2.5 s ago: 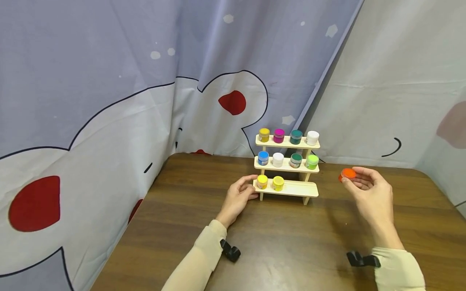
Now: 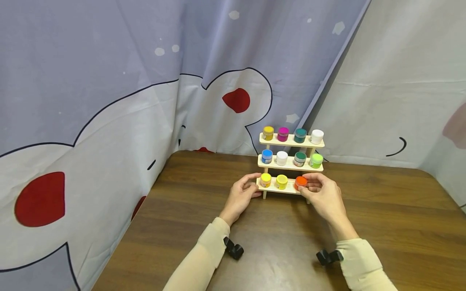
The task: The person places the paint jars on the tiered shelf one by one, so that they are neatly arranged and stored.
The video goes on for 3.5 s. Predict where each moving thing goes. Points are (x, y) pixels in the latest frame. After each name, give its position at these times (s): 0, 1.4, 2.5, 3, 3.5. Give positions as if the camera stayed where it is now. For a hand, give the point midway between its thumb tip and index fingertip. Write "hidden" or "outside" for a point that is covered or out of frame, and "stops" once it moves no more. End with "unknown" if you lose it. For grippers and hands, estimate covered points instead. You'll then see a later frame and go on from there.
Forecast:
right hand: (297, 181) (335, 162) (351, 178) (344, 185) (344, 186)

